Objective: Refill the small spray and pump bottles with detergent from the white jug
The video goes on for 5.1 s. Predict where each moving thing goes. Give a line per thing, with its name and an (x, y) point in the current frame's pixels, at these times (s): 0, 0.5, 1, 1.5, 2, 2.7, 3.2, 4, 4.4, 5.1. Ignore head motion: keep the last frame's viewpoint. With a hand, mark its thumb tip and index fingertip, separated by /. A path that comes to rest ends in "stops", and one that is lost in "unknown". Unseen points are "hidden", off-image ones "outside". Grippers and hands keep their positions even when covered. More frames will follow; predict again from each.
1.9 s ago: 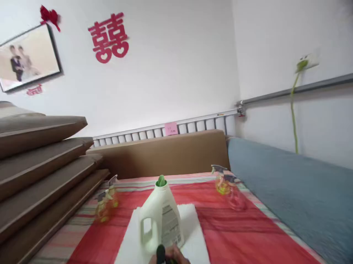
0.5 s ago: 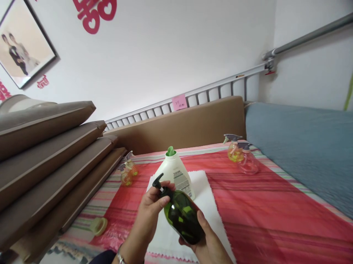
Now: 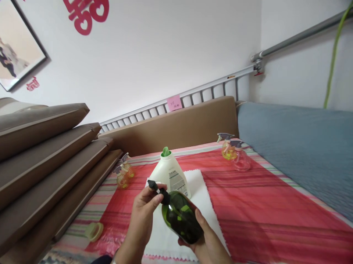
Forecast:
dark green bottle: (182, 216) (182, 215) (183, 215) (195, 205) (205, 200) (226, 199) (222, 178) (214, 172) (214, 169) (214, 167)
black pump head: (156, 188) (154, 189) (127, 185) (124, 186) (150, 182) (143, 193) (152, 189) (152, 190) (154, 190) (155, 189)
white detergent jug: (169, 177) (169, 177) (169, 177) (169, 177) (170, 183) (158, 203) (164, 203) (164, 202) (166, 203) (167, 203)
left hand: (163, 194)/(163, 186) (163, 193)/(162, 183) (142, 186)/(140, 180) (133, 178)/(132, 178) (158, 182)/(156, 178) (144, 196)/(149, 182) (149, 190)/(155, 179) (149, 192)/(156, 180) stops
right hand: (194, 206)/(184, 200) (193, 205)/(185, 199) (193, 204)/(184, 201) (204, 198)/(195, 194) (215, 195)/(204, 192) (237, 191)/(223, 191) (229, 166)/(219, 171) (214, 158)/(215, 158) (211, 157)/(214, 155) (207, 154)/(213, 149)

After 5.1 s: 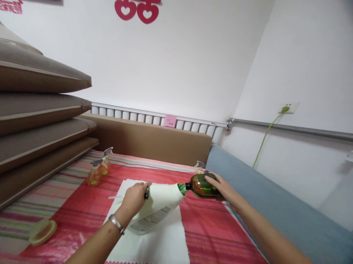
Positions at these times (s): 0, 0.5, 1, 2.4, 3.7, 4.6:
dark green bottle: (205, 186) (201, 183) (188, 180) (187, 176) (181, 201) (168, 216)
black pump head: (147, 193) (147, 193) (146, 194) (141, 195) (136, 176) (148, 176)
white detergent jug: (156, 208) (156, 209) (155, 208) (152, 207) (148, 182) (163, 176)
left hand: (143, 193)/(151, 184) (142, 193)/(151, 184) (141, 194)/(150, 185) (136, 197)/(146, 188) (143, 177)/(141, 174) (158, 165)/(154, 163)
right hand: (205, 175)/(205, 173) (197, 174)/(202, 167) (187, 185)/(183, 163) (186, 180)/(184, 159) (189, 196)/(181, 196) (178, 207)/(169, 207)

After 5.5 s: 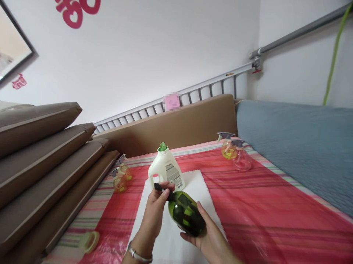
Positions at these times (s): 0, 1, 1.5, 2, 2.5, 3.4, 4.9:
dark green bottle: (186, 213) (183, 210) (181, 212) (179, 213) (180, 217) (183, 210) (183, 212)
black pump head: (162, 189) (156, 184) stops
left hand: (168, 189)/(169, 184) (160, 184)/(160, 181) (161, 186)/(160, 177) (159, 185)/(159, 177) (160, 188)/(163, 180) stops
right hand: (195, 201)/(184, 204) (193, 221)/(187, 198) (192, 218)/(182, 204) (191, 222)/(182, 204) (196, 205)/(172, 223) (195, 219)/(183, 207) (199, 203)/(179, 208)

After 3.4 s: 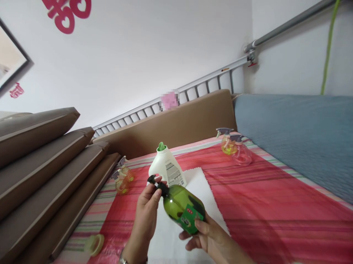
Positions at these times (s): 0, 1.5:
right hand: (196, 217)/(185, 206) (200, 201)/(180, 207)

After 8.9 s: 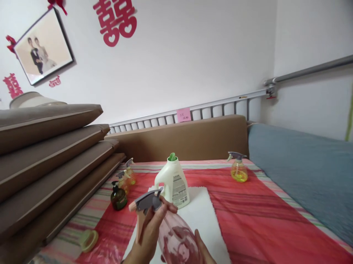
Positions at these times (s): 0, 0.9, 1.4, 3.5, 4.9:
white detergent jug: (173, 184) (173, 184) (173, 184) (173, 185) (154, 223)
clear pink bottle: (179, 240) (181, 242) (180, 241) (211, 219) (217, 201)
grey and pink spray head: (147, 202) (142, 202) (148, 198) (151, 182) (137, 202)
left hand: (165, 203)/(167, 203) (160, 200)/(162, 199) (163, 203)/(165, 192) (162, 181)/(161, 180) (144, 207)/(148, 195)
right hand: (194, 230)/(175, 226) (192, 235)/(180, 228) (198, 237)/(180, 230) (222, 218)/(211, 218) (228, 193)/(225, 193)

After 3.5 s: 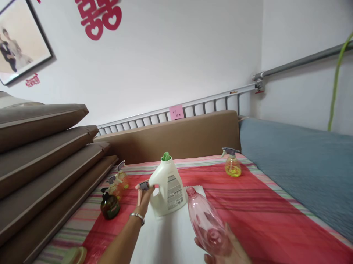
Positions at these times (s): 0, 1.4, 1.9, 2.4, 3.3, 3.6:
white detergent jug: (167, 188) (147, 234) (148, 235) (149, 236) (149, 236) (146, 237)
clear pink bottle: (208, 224) (214, 205) (209, 197) (209, 191) (182, 180) (174, 182)
grey and pink spray head: (143, 187) (127, 211) stops
left hand: (156, 185)/(154, 183) (135, 217)/(140, 202) (135, 218)/(142, 204) (136, 218)/(143, 203) (135, 219)/(142, 204) (132, 221)/(140, 207)
right hand: (219, 222)/(208, 222) (226, 196)/(222, 195) (213, 182)/(211, 177) (208, 176)/(209, 171) (179, 191)/(178, 160) (174, 195)/(169, 161)

